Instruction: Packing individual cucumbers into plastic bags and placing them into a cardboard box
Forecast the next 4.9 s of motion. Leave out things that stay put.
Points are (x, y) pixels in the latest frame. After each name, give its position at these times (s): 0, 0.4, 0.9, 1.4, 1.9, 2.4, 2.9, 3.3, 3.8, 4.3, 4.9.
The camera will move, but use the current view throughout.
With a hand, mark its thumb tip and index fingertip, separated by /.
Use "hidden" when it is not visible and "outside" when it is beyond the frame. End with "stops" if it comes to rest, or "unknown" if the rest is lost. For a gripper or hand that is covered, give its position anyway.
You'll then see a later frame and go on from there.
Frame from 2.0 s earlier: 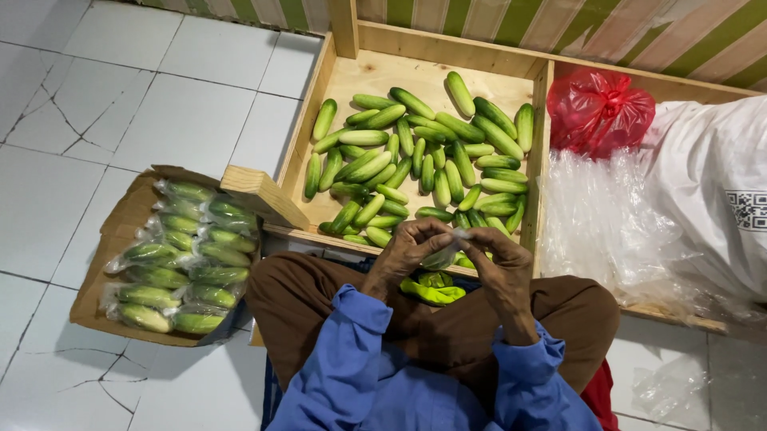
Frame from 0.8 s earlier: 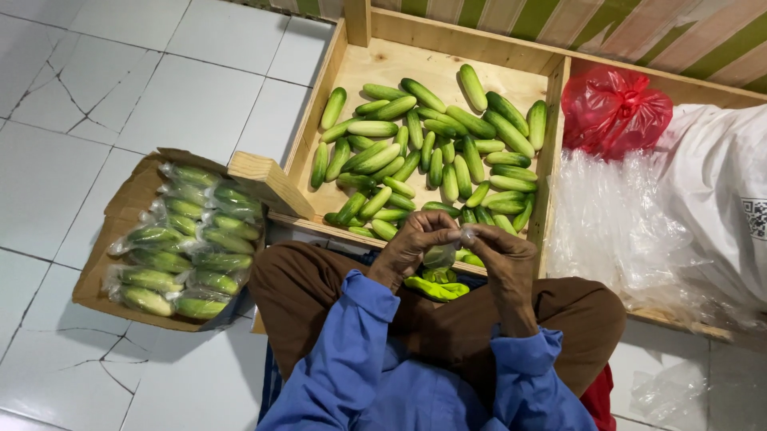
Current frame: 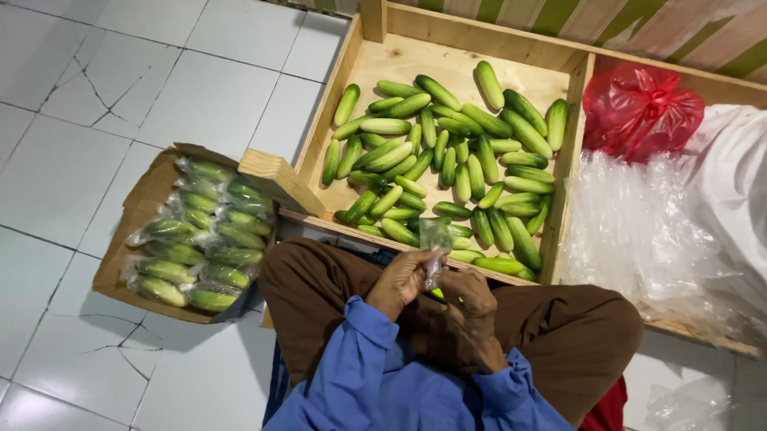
cucumber wrapped in clear plastic: (434, 242) (421, 229) (430, 242) (432, 246) (427, 246) (427, 245) (431, 241) (431, 245) (400, 234) (306, 233) (202, 224)
left hand: (442, 251)/(442, 256) (440, 246)/(439, 251) (415, 236)/(425, 221) (428, 237)/(430, 223) (423, 237)/(424, 227) (429, 236)/(428, 226) (427, 231)/(426, 223) (429, 238)/(427, 228) (386, 227)/(385, 225) (263, 224)/(265, 219) (159, 204)/(165, 208)
right hand: (437, 291)/(435, 280) (443, 271)/(442, 265) (431, 242)/(429, 236) (432, 232)/(444, 222) (430, 237)/(430, 230) (431, 237)/(428, 229) (433, 234)/(441, 218) (432, 233)/(439, 222) (401, 230)/(407, 207) (333, 235)/(338, 206) (215, 237)/(224, 231)

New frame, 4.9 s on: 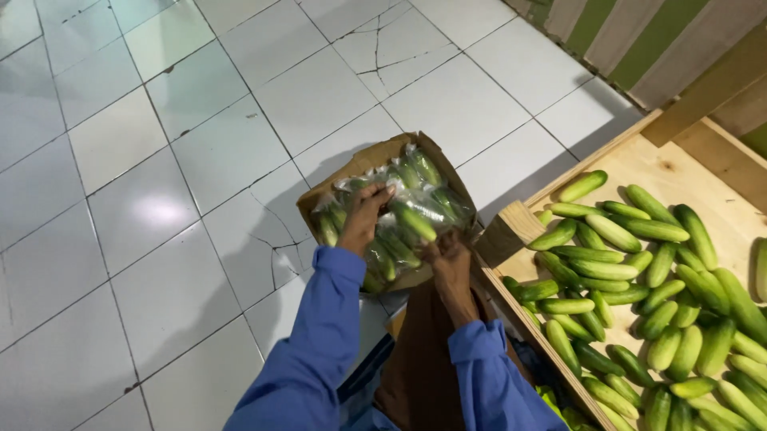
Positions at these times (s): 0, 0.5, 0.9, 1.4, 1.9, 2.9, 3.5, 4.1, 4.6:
left hand: (396, 184)/(395, 189) (410, 199)/(403, 199) (404, 199)/(403, 194) (406, 199)/(400, 199) (402, 199)/(400, 199) (404, 193)/(403, 199) (390, 194)/(398, 189) (445, 255)/(452, 250) (526, 327)/(539, 325)
right hand: (419, 241)/(425, 238) (421, 245)/(437, 211) (423, 239)/(432, 213) (422, 229)/(429, 216) (415, 229)/(432, 220) (415, 233)/(419, 231) (422, 239)/(426, 230) (439, 297)/(446, 264) (493, 354)/(502, 346)

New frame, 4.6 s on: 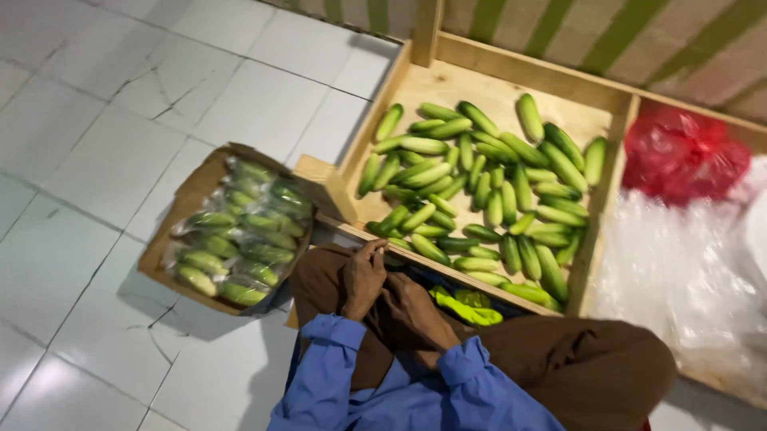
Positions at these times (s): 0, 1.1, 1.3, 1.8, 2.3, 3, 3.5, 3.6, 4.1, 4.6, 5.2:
green cucumber: (457, 244) (457, 244) (457, 244) (463, 239) (455, 244) (447, 243) (457, 257) (461, 266) (463, 265) (471, 262) (464, 272)
neon yellow-green cloth: (466, 306) (466, 306) (466, 306) (466, 306) (444, 299) (452, 295) (455, 295) (446, 294) (441, 298) (468, 284) (445, 312)
small green cucumber: (511, 254) (511, 254) (511, 254) (505, 237) (507, 249) stops
left hand: (379, 252)/(388, 244) (479, 265)/(471, 256) (477, 254)/(470, 249) (477, 233)/(476, 238) (478, 236)/(454, 226) (455, 225)/(443, 219) (457, 241)/(458, 239) (469, 253)/(466, 245) (465, 253)/(465, 241) (469, 255)/(476, 247) (464, 254)/(475, 244)
right hand: (377, 290)/(383, 279) (524, 256)/(532, 254) (520, 260)/(529, 256) (498, 248)/(511, 238) (458, 280)/(467, 271) (472, 315)/(470, 296) (482, 322)/(482, 302) (480, 322)/(476, 302) (473, 326)/(473, 299) (504, 299)/(490, 281) (477, 322)/(467, 307)

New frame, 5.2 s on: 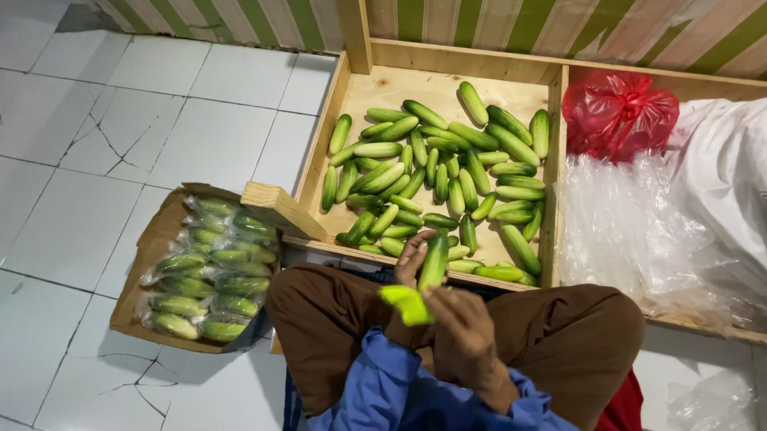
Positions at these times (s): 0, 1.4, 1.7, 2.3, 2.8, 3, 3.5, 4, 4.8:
green cucumber: (434, 262) (440, 282) (435, 266) (448, 265) (443, 253) (469, 249) (545, 233) (550, 232) (509, 213)
neon yellow-green cloth: (407, 304) (441, 250) (434, 266) (472, 246) (456, 294) stops
small clear plastic bag: hidden hidden hidden hidden hidden hidden hidden (641, 212) (561, 192)
left hand: (424, 245)/(433, 233) (429, 249)/(438, 241) (433, 252)/(443, 243) (439, 247)/(447, 244) (435, 233)/(444, 233) (468, 233)/(474, 234) (554, 210)/(551, 218) (561, 214)/(557, 219) (501, 196)/(527, 191)
right hand: (436, 308)/(423, 295) (462, 266)/(459, 246) (456, 276)/(452, 258) (477, 257)/(480, 239) (468, 290)/(462, 274) (516, 275)/(513, 253) (581, 225)/(602, 217) (644, 218)/(643, 212) (600, 213)/(597, 199)

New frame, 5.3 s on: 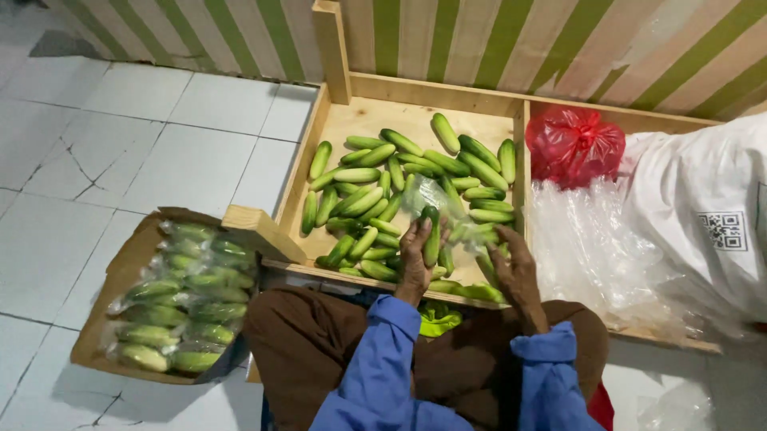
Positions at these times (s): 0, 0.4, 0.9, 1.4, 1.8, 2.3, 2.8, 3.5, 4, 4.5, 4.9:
green cucumber: (430, 236) (426, 238) (473, 244) (477, 233) (466, 234) (443, 238) (436, 238) (467, 236) (446, 247) (435, 248) (426, 250)
small clear plastic bag: (436, 204) (415, 206) (394, 220) (396, 225) (429, 228) (416, 216) (411, 223) (429, 253) (433, 246) (436, 244) (425, 245)
left hand: (428, 219)/(433, 211) (415, 234)/(426, 228) (438, 245)/(435, 225) (433, 259)/(434, 235) (442, 251)/(432, 240) (428, 254)/(425, 245) (421, 249)/(420, 231) (415, 243)/(419, 236) (421, 237)/(423, 238) (430, 234)/(432, 237) (402, 231)/(406, 230)
right hand: (488, 246)/(497, 227) (426, 253)/(432, 240) (477, 233)/(468, 230) (452, 235)/(465, 234) (439, 237)/(459, 237) (434, 246)/(442, 227) (445, 245)/(441, 226) (469, 232)/(468, 219) (441, 257)/(449, 235) (438, 265)/(442, 244) (442, 248)/(439, 249)

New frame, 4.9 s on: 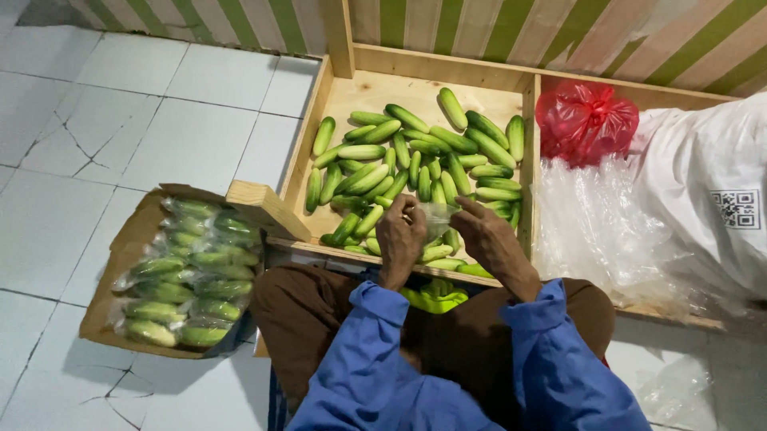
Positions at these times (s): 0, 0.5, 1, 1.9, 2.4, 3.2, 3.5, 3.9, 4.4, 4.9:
green cucumber: (435, 226) (433, 232) (433, 236) (434, 230) (433, 233) (441, 236) (446, 235) (442, 240) (428, 256) (433, 240)
small clear plastic bag: (435, 221) (436, 227) (443, 229) (437, 225) (435, 228) (443, 232) (447, 229) (446, 233) (431, 249) (435, 235)
left hand: (411, 206)/(416, 206) (437, 222)/(431, 209) (432, 219)/(432, 217) (436, 221)/(430, 210) (442, 204)/(435, 209) (441, 222)/(442, 219) (450, 218)/(452, 214) (453, 224)/(452, 217) (448, 223)/(442, 221) (439, 219)/(445, 208)
right hand: (452, 224)/(449, 225) (463, 221)/(456, 224) (486, 210)/(483, 211) (459, 212)/(460, 204) (443, 221)/(441, 215) (459, 217)/(466, 210) (452, 219)/(455, 213) (455, 223)/(460, 216) (451, 233)/(452, 217) (449, 218)/(450, 209)

